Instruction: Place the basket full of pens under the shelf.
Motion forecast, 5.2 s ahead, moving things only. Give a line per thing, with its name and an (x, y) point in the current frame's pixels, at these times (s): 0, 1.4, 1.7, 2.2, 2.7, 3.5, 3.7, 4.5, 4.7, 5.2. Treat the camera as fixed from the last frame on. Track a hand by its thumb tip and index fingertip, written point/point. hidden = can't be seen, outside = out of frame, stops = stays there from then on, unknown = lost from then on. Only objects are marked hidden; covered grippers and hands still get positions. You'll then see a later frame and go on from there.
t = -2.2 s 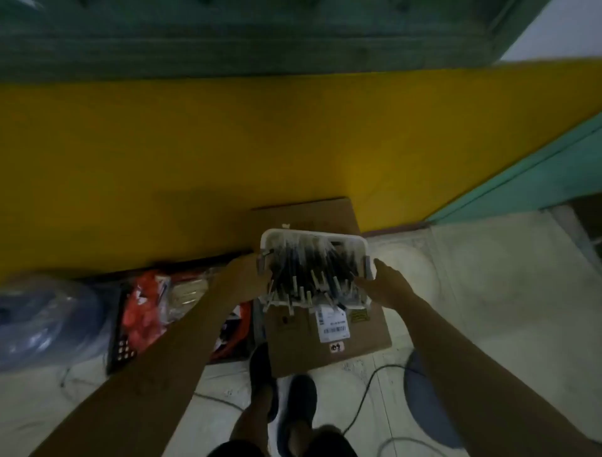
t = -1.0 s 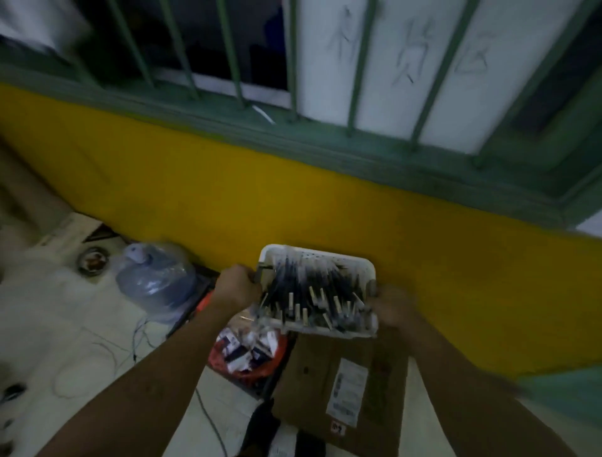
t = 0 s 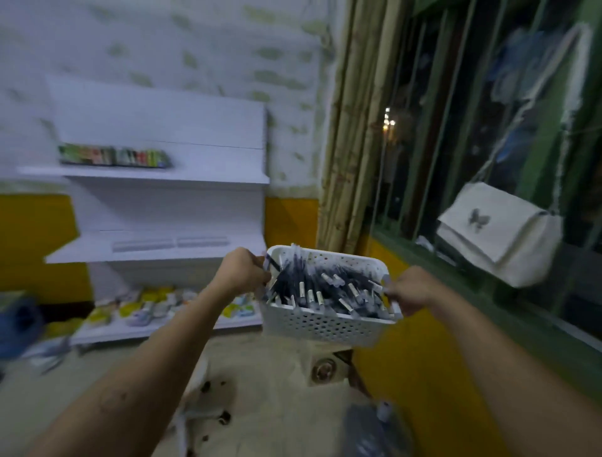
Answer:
white plastic basket of pens: (327, 296) (181, 242) (171, 236) (188, 233) (173, 251) (188, 294) (188, 307) (177, 317) (180, 320) (178, 339)
left hand: (265, 277)/(263, 281) (142, 245)/(138, 249) (140, 241)/(134, 245) (162, 239)/(160, 240) (150, 253)/(148, 255) (166, 300)/(166, 302) (168, 314)/(170, 313) (156, 318)/(155, 321) (158, 324)/(156, 327) (160, 346)/(161, 350)
right hand: (385, 289)/(397, 304) (216, 236)/(219, 235) (206, 236)/(208, 236) (213, 237)/(216, 233) (200, 256)/(201, 254) (209, 296)/(211, 289) (210, 309)/(210, 305) (199, 318)/(199, 316) (199, 317)/(200, 319) (196, 338)/(195, 334)

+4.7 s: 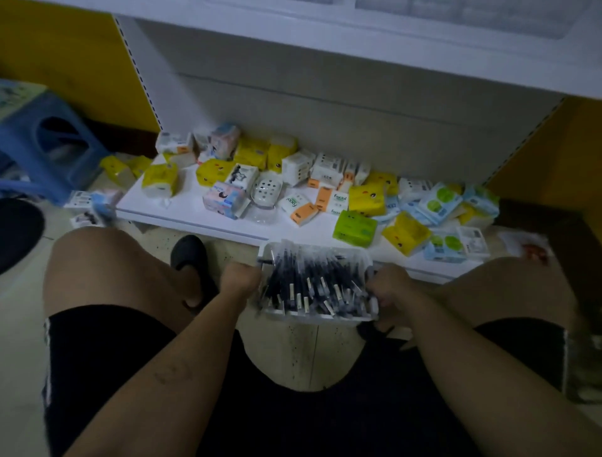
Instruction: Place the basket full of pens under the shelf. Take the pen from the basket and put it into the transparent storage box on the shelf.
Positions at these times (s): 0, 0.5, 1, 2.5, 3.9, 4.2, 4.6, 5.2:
white plastic basket of pens: (317, 282) (299, 301) (299, 290) stops
black pen with clear cap: hidden hidden hidden (283, 242) outside outside outside outside
black pen with clear cap: hidden hidden hidden (301, 250) outside outside outside outside
left hand: (259, 266)/(254, 279) (261, 288)/(262, 294) (265, 285)/(267, 278) (270, 248)/(276, 250) outside outside outside outside
right hand: (368, 280)/(370, 287) (336, 294)/(336, 291) (331, 291)/(330, 291) (304, 258)/(298, 258) outside outside outside outside

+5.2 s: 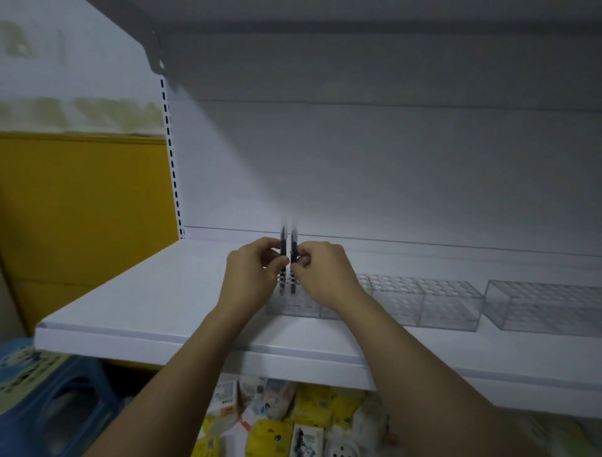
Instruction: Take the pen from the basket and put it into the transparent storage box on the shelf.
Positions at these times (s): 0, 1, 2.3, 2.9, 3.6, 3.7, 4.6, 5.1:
black pen with clear cap: hidden hidden hidden outside outside outside (273, 228) (281, 248)
black pen with clear cap: hidden hidden hidden hidden outside outside (311, 232) (299, 246)
left hand: (285, 256)/(284, 243) outside/(428, 435) outside outside outside outside (280, 234)/(276, 219) (286, 255)/(282, 247)
right hand: (297, 262)/(291, 265) outside/(460, 427) outside outside outside outside (298, 235)/(306, 230) (286, 256)/(297, 249)

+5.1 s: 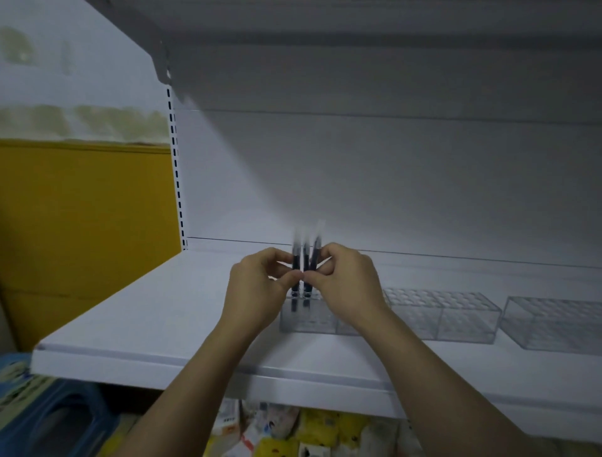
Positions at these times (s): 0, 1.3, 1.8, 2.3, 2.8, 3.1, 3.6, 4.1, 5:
black pen with clear cap: (314, 261) (306, 270) stops
black pen with clear cap: hidden hidden hidden hidden hidden hidden hidden outside (373, 445)
black pen with clear cap: hidden hidden hidden hidden hidden hidden outside outside (369, 428)
left hand: (300, 270)/(297, 262) outside outside outside outside outside outside outside outside
right hand: (301, 271)/(311, 264) outside outside outside outside outside outside outside outside

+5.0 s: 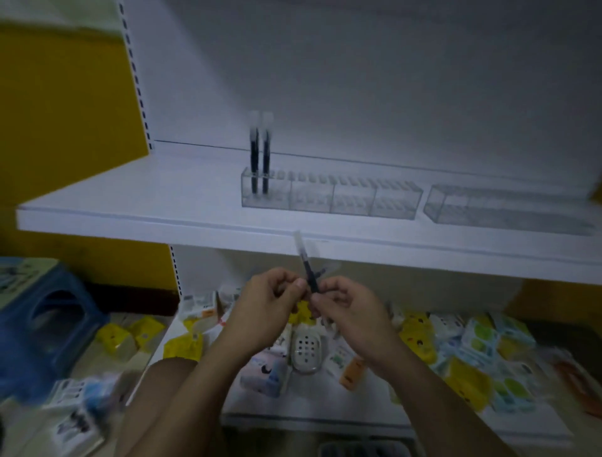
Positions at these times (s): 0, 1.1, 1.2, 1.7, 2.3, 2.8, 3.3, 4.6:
black pen with clear cap: (310, 279) (249, 136) (258, 150) (257, 157) (255, 162) stops
black pen with clear cap: (309, 269) (276, 147) (273, 152) (269, 157) (267, 162) stops
left hand: (302, 279)/(305, 293) (248, 137)/(251, 135) (254, 148)/(257, 148) (254, 158)/(254, 161) (269, 176)/(257, 161) (398, 324)/(391, 313) (369, 455)/(362, 453) outside
right hand: (312, 295)/(310, 295) (264, 157)/(268, 152) (262, 163)/(267, 160) (267, 169)/(276, 163) (278, 181)/(291, 157) (404, 342)/(411, 323) (392, 442)/(399, 446) outside

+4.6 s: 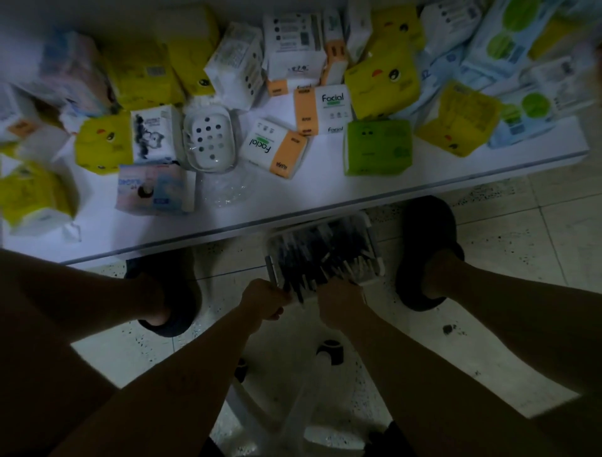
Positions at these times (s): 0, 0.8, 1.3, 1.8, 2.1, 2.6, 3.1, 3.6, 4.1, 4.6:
black pen with clear cap: hidden (262, 287) (260, 280) (258, 272) (262, 266) outside hidden hidden hidden hidden
black pen with clear cap: hidden hidden hidden hidden (313, 258) (116, 183) hidden hidden hidden hidden
left hand: (290, 299)/(283, 300) (241, 296)/(242, 301) (250, 292)/(255, 295) (259, 274)/(265, 277) (259, 277)/(274, 279) outside unknown

